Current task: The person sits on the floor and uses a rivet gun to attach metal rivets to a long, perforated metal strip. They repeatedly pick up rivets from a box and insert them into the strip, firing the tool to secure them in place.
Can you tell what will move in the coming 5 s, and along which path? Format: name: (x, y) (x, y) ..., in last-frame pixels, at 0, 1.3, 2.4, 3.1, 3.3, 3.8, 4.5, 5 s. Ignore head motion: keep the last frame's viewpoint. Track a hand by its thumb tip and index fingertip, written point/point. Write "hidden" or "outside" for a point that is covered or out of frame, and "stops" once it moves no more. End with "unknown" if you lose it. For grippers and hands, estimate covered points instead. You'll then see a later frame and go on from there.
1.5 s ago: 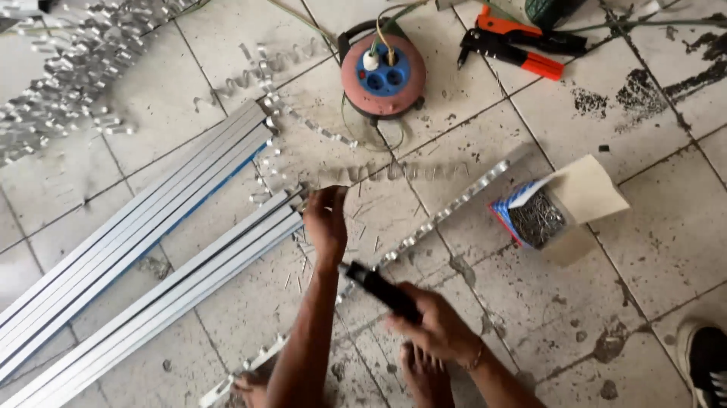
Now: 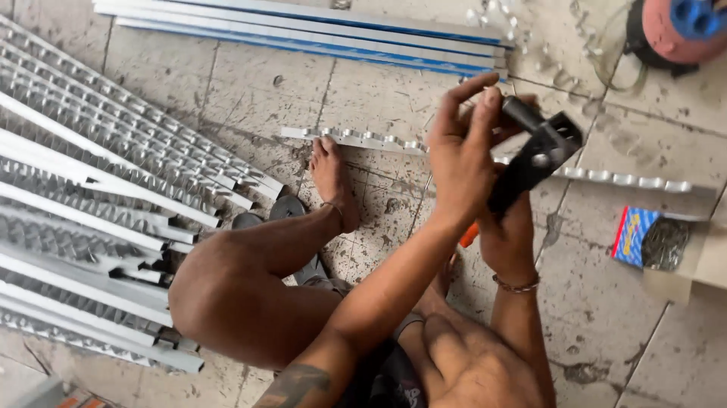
black rivet gun with orange handles: (520, 176) (504, 271) (501, 221) (495, 229) (497, 232) (499, 234) (502, 224) (501, 228)
long wavy perforated metal strip: (500, 162) (506, 189) (498, 186) stops
single metal rivet: (500, 95) (499, 218) hidden hidden hidden hidden hidden hidden
left hand: (493, 99)/(495, 78) (432, 185)/(450, 179) (474, 184)/(481, 177) (529, 196)/(513, 207) (530, 192)/(515, 209) (514, 179)/(514, 210) (517, 175)/(525, 207) (516, 177)/(521, 207)
right hand: (474, 202)/(488, 170) (489, 274)/(494, 267) (491, 216)/(501, 220) (487, 235)/(492, 228) (478, 251)/(479, 262) (481, 253)/(485, 263) (480, 255)/(478, 270) (481, 254)/(475, 273)

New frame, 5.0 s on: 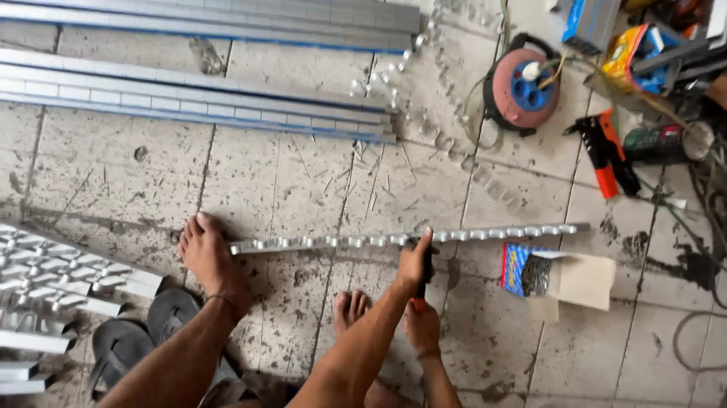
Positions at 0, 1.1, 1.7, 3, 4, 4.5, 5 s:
black rivet gun with orange handles: (421, 275) (412, 288) (425, 295) (432, 279) (410, 302) (407, 311) (411, 322)
left hand: (427, 230)/(436, 255) (423, 235)/(429, 260) (433, 234)/(433, 256) (449, 240)/(451, 262) (435, 278)/(431, 309) (426, 300)/(420, 328) (436, 322)/(423, 343)
right hand: (408, 302)/(406, 322) (403, 301)/(401, 321) (424, 316)/(421, 339) (423, 298)/(420, 311) (525, 279)/(525, 270) stops

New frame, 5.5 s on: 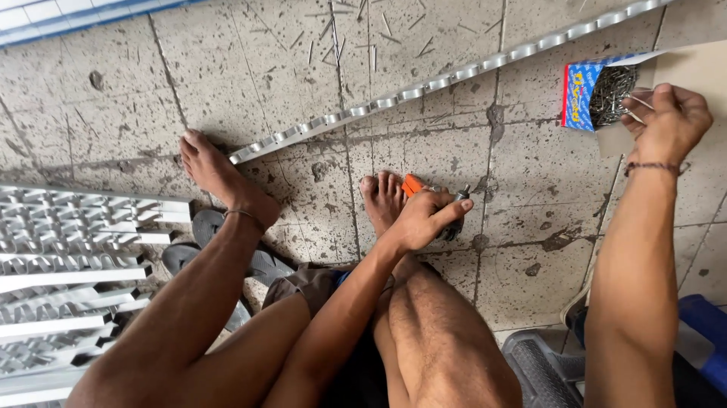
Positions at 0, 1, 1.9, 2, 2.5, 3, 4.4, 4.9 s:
black rivet gun with orange handles: (438, 207) (423, 207) (477, 161) (462, 161) (438, 143) (434, 135) (434, 150) (428, 151)
small bunch of metal rivets: (637, 109) (499, 192) (427, 98) hidden hidden hidden hidden hidden
left hand: (467, 205)/(454, 228) (485, 233)/(484, 164) (433, 98)/(432, 82) (430, 110)/(425, 107) (408, 121)/(399, 100) (411, 118)/(405, 95) (406, 74)/(439, 99) (396, 80)/(437, 100)
right hand: (666, 89)/(669, 85) (501, 202)/(498, 197) (459, 189)/(459, 179) (465, 183)/(459, 182) (427, 158)/(427, 158) (424, 149)/(429, 149) (427, 184)/(451, 204) (429, 181)/(437, 189)

